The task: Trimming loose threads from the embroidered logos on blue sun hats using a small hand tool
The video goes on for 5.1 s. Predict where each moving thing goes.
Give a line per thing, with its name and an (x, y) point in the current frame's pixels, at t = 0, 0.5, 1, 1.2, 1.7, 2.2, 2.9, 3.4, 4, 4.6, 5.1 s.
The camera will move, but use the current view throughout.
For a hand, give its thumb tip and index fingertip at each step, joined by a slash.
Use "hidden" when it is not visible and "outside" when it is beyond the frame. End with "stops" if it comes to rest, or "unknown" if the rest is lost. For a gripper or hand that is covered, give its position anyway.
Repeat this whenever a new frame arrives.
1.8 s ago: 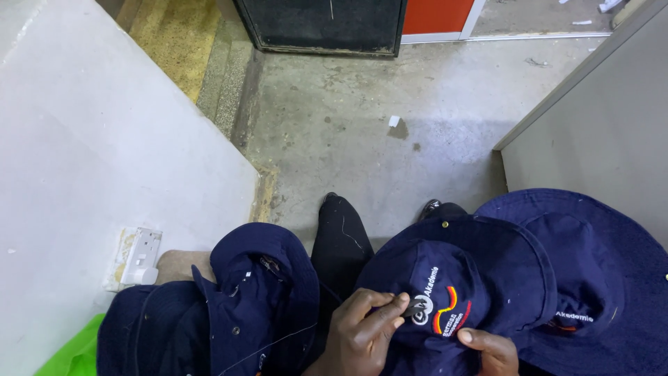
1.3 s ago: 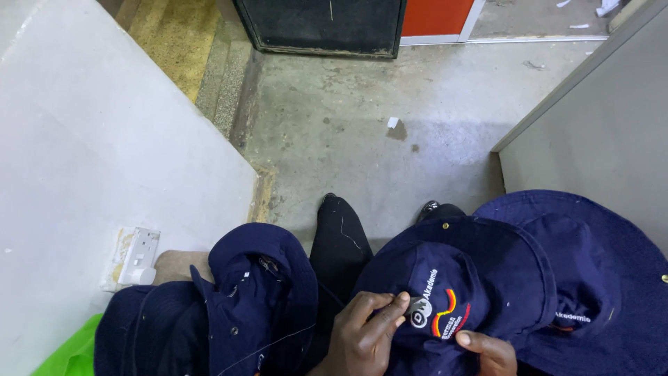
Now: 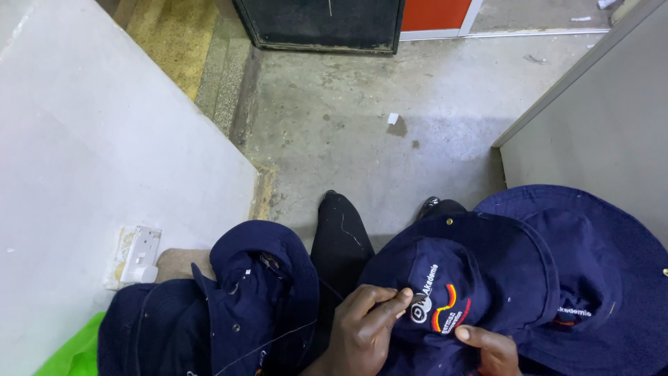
navy sun hat with embroidered logo: (455, 287) (457, 287) (455, 290) (455, 291) (455, 286) (455, 264) (450, 268) (449, 269) (449, 267) (514, 242) (501, 249)
purple thread snips: (405, 302) (399, 306) (405, 296) (405, 297) (392, 301) (416, 328) (393, 291) (401, 290) (377, 307) (363, 316) (351, 322)
left hand: (402, 305)/(410, 291) (396, 306)/(409, 288) (400, 304)/(408, 284) (398, 305)/(404, 290) (396, 308)/(410, 296) (420, 345)/(421, 304) (399, 299)/(391, 255) (402, 299)/(407, 275) (400, 293)/(409, 272) (358, 318)/(360, 319) (376, 309)/(382, 311)
right hand: (459, 343)/(446, 316) (456, 350)/(446, 321) (449, 364)/(464, 344) (456, 358)/(457, 341) (460, 351)/(457, 334) (447, 330)/(442, 308) (452, 336)/(438, 328) (456, 320)/(442, 310) (457, 314)/(439, 305) (515, 299)/(515, 283) (495, 293)/(505, 268)

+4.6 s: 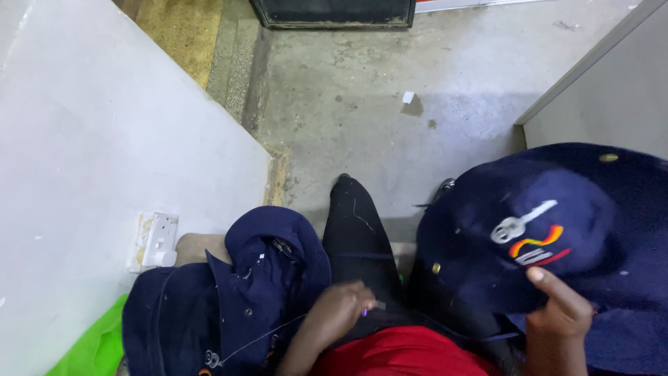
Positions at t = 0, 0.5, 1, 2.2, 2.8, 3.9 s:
navy sun hat with embroidered logo: (532, 230) (518, 237) (510, 244) (515, 241) (492, 247) (497, 258)
purple thread snips: (369, 308) (367, 319) (364, 331) stops
left hand: (367, 305)/(370, 306) (386, 296)/(391, 298) (412, 296)/(415, 275) (400, 297)/(408, 293) (421, 284)/(423, 276) (409, 266)/(410, 295)
right hand: (532, 289)/(532, 273) (510, 283)/(522, 257) (485, 296)/(489, 285) (485, 298)/(489, 287) (450, 311)/(451, 285) (452, 323)/(463, 304)

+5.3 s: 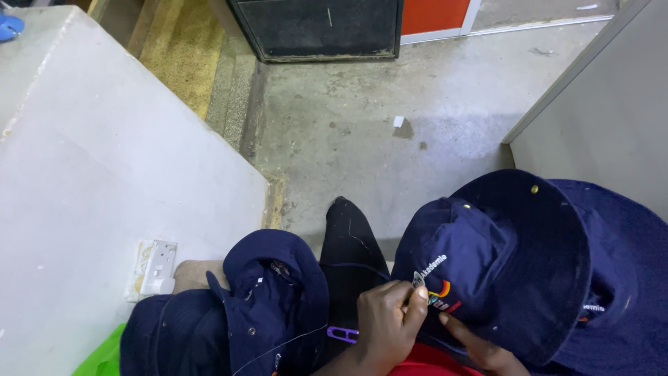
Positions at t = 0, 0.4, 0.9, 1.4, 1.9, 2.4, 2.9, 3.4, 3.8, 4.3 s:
navy sun hat with embroidered logo: (487, 263) (488, 262) (479, 265) (660, 239) (659, 266) (605, 270) stops
purple thread snips: (347, 335) (347, 335) (347, 335) (347, 335) (347, 335) (347, 335) (347, 335) (376, 333) (347, 332) hidden
green lighter: (422, 298) (424, 299) (419, 311) (388, 274) (391, 264) (354, 281) (398, 292) (415, 286) (403, 311) (403, 309)
left hand: (420, 291)/(409, 312) (425, 295)/(413, 315) (414, 307)/(425, 334) (405, 281)/(406, 274) (393, 267)/(405, 261) (353, 278)/(355, 261) (396, 296)/(403, 289) (358, 326)/(362, 312) (346, 327)/(348, 328) (335, 282)/(311, 275)
right hand: (448, 326)/(450, 311) (445, 328)/(438, 314) (447, 333)/(438, 319) (606, 317)/(620, 269) (554, 306)/(540, 288) (454, 310)/(447, 308) (400, 301)/(394, 292) (421, 288)/(417, 283) (400, 301)/(404, 299) (396, 289)/(399, 291)

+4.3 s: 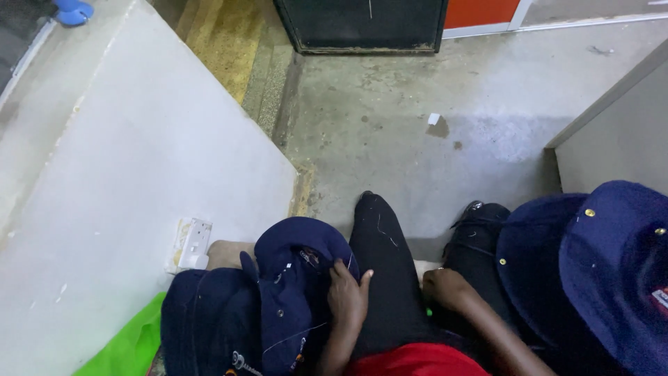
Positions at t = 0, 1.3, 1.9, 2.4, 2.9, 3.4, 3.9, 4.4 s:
navy sun hat with embroidered logo: (301, 292) (411, 318) (456, 251) (483, 267) (483, 270) (481, 273) stops
purple thread snips: hidden (437, 369) (494, 335) (562, 295) (546, 291) (526, 306) (505, 294) hidden
left hand: (364, 273)/(341, 264) (384, 333)/(403, 324) (363, 302)/(356, 269) (433, 311)/(433, 290) (423, 312)/(439, 292) (427, 319)/(441, 297) (425, 321)/(438, 299) (434, 322)/(441, 296)
right hand: (424, 288)/(427, 291) (454, 336)/(433, 303) (484, 276)/(459, 257) (497, 302)/(468, 289) (498, 296)/(474, 293) (497, 298)/(470, 295) (503, 300)/(475, 297) (477, 309)/(460, 289)

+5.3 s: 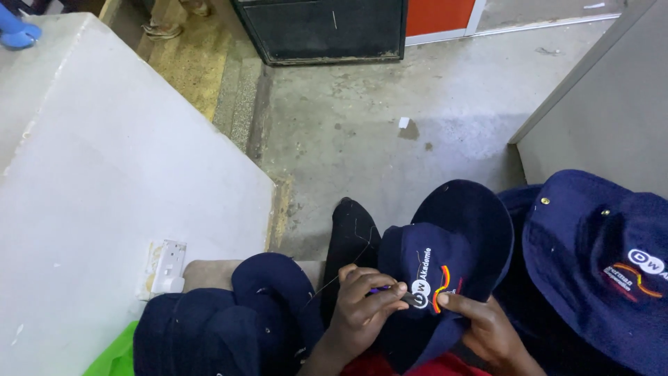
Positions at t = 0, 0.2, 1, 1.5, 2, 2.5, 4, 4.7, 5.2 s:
navy sun hat with embroidered logo: (444, 269) (443, 269) (448, 272) (456, 265) (451, 270) (454, 268) (455, 269) (464, 266) (464, 266)
left hand: (406, 304)/(406, 287) (406, 306)/(407, 288) (411, 300)/(405, 284) (411, 298)/(405, 281) (413, 301)/(409, 287) (410, 300)/(405, 286) (410, 302)/(410, 288) (411, 300)/(410, 284) (421, 302)/(415, 284)
right hand: (442, 298)/(427, 275) (444, 299)/(428, 276) (446, 300)/(433, 278) (448, 300)/(441, 268) (442, 307)/(436, 276) (444, 310)/(435, 287) (443, 315)/(439, 282) (441, 312)/(449, 284) (440, 313)/(450, 274)

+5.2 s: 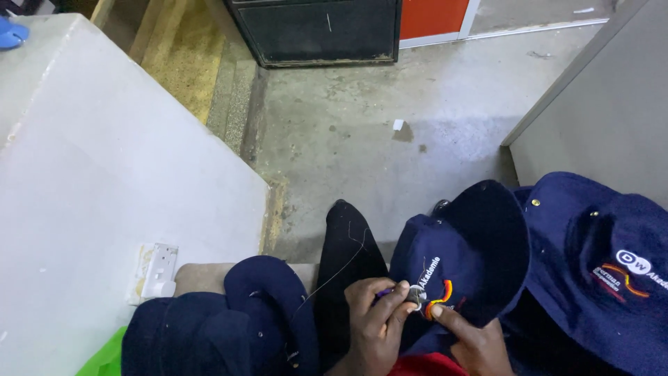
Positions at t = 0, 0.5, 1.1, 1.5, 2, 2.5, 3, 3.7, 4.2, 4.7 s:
left hand: (415, 303)/(410, 285) (411, 299)/(405, 283) (409, 301)/(401, 282) (407, 304)/(403, 286) (400, 303)/(394, 288) (404, 300)/(401, 286) (410, 302)/(403, 287) (410, 300)/(404, 289) (409, 302)/(406, 291) (406, 305)/(405, 289)
right hand: (435, 314)/(445, 274) (437, 314)/(444, 270) (438, 314)/(437, 278) (436, 315)/(441, 269) (434, 319)/(432, 282) (434, 320)/(440, 275) (440, 326)/(437, 302) (440, 333)/(437, 308) (437, 322)/(441, 282) (438, 321)/(443, 276)

